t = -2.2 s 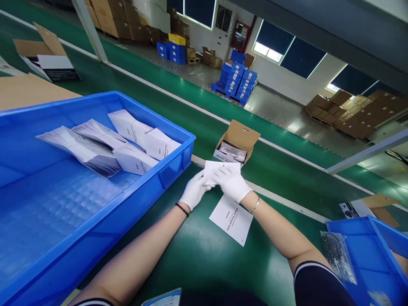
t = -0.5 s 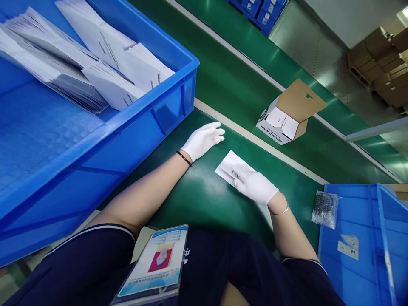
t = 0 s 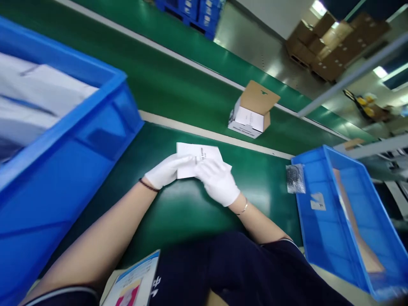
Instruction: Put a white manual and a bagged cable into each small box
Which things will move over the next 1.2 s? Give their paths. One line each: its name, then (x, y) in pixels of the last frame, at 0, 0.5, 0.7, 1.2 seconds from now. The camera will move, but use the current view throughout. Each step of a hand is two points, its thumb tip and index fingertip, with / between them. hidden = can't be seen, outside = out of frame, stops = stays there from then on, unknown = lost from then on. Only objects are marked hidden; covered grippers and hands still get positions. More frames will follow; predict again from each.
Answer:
white manual: (199, 160) (192, 141) (188, 139) (189, 139)
bagged cable: (295, 178) (295, 173) (293, 172) (283, 164)
left hand: (195, 156)/(201, 155) (196, 147)/(195, 132) (190, 146)/(187, 130) (190, 146)/(188, 133)
right hand: (201, 178)/(191, 173) (293, 180)/(303, 180) (291, 180)/(296, 178) (281, 165)/(279, 162)

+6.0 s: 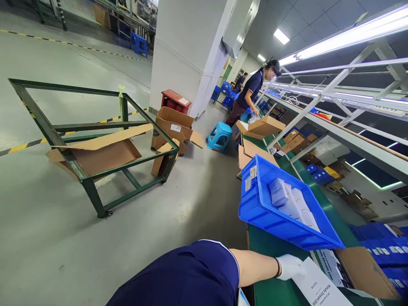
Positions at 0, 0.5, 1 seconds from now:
white manual: (321, 287) (320, 286) outside
left hand: (309, 280)/(305, 276) (310, 279)/(308, 277) (327, 282)/(328, 284)

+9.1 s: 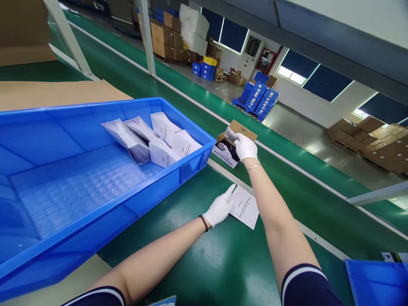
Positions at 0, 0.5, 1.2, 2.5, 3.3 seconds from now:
white manual: (244, 206) (227, 184) (254, 163) (281, 182) (281, 182)
bagged cable: (232, 136) (238, 156) hidden hidden hidden
stack of white manuals: (127, 140) (127, 140) (127, 140) hidden (233, 230)
left hand: (232, 201)/(233, 184) (223, 187)/(218, 172) (228, 199)/(229, 187) unknown
right hand: (235, 143)/(234, 138) (226, 187)/(225, 173) (235, 177)/(245, 164) (230, 245)/(230, 225) (263, 200)/(259, 200)

